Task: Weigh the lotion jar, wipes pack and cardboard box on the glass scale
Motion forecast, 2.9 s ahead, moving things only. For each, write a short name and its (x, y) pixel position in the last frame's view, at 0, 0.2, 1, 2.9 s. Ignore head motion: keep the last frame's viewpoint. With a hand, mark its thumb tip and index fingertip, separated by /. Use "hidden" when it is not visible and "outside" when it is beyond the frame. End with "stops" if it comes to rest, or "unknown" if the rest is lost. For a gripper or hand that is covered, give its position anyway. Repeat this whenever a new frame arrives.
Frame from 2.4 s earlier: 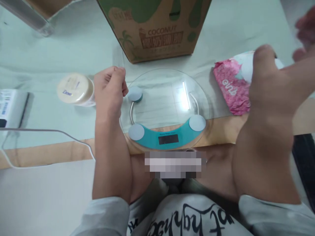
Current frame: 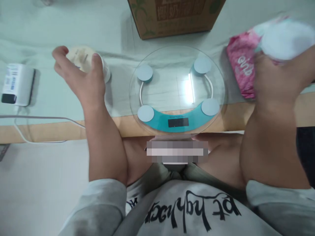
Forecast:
Dove lotion jar: (88, 64) (88, 63) (179, 90) (87, 62)
left hand: (96, 71)/(67, 50) (103, 74)/(66, 48) (167, 89)/(157, 67) unknown

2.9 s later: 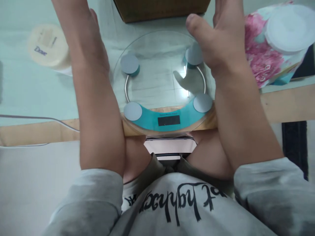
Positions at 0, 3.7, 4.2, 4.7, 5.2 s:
coconut-print cardboard box: (162, 9) hidden (169, 105) stops

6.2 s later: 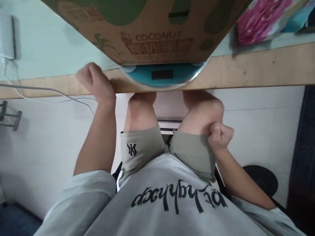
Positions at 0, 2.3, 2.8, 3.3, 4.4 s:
pink wipes pack: (271, 18) (271, 18) (271, 18) (271, 18) (171, 6)
coconut-print cardboard box: (155, 29) hidden hidden outside outside

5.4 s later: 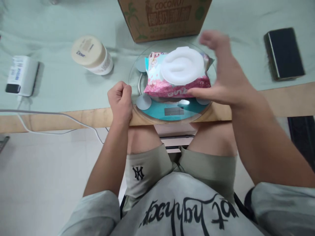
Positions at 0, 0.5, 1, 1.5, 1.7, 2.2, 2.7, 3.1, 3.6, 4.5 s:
Dove lotion jar: (92, 56) (92, 56) (134, 65) (173, 74) stops
pink wipes pack: (177, 75) (244, 47) (245, 50) stops
left hand: (129, 87)/(126, 99) (78, 82)/(75, 84) unknown
right hand: (188, 93)/(197, 42) (227, 48)/(267, 7) (210, 92)/(223, 69) (212, 89)/(215, 76) (214, 87)/(214, 78) (211, 87)/(208, 88) (206, 89)/(205, 90) (207, 89)/(206, 90) (207, 89)/(205, 91) (209, 88)/(209, 90)

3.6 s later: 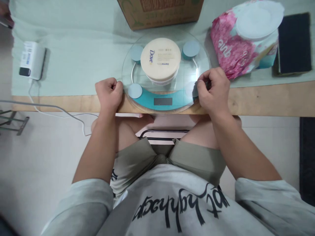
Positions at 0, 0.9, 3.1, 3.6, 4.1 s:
pink wipes pack: (245, 39) (245, 39) (245, 39) (247, 37) (214, 14)
left hand: (118, 87)/(113, 93) (120, 89)/(114, 94) (86, 53)/(95, 54) (119, 63)/(123, 62) (119, 62)/(122, 61)

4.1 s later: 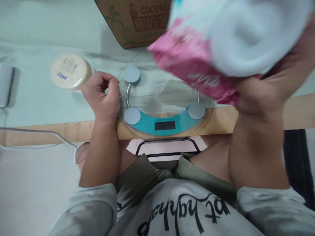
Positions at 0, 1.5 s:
pink wipes pack: (226, 49) (158, 84)
left hand: (112, 84)/(117, 85) (100, 83)/(100, 104)
right hand: (219, 73)/(238, 53) (186, 93)/(186, 51)

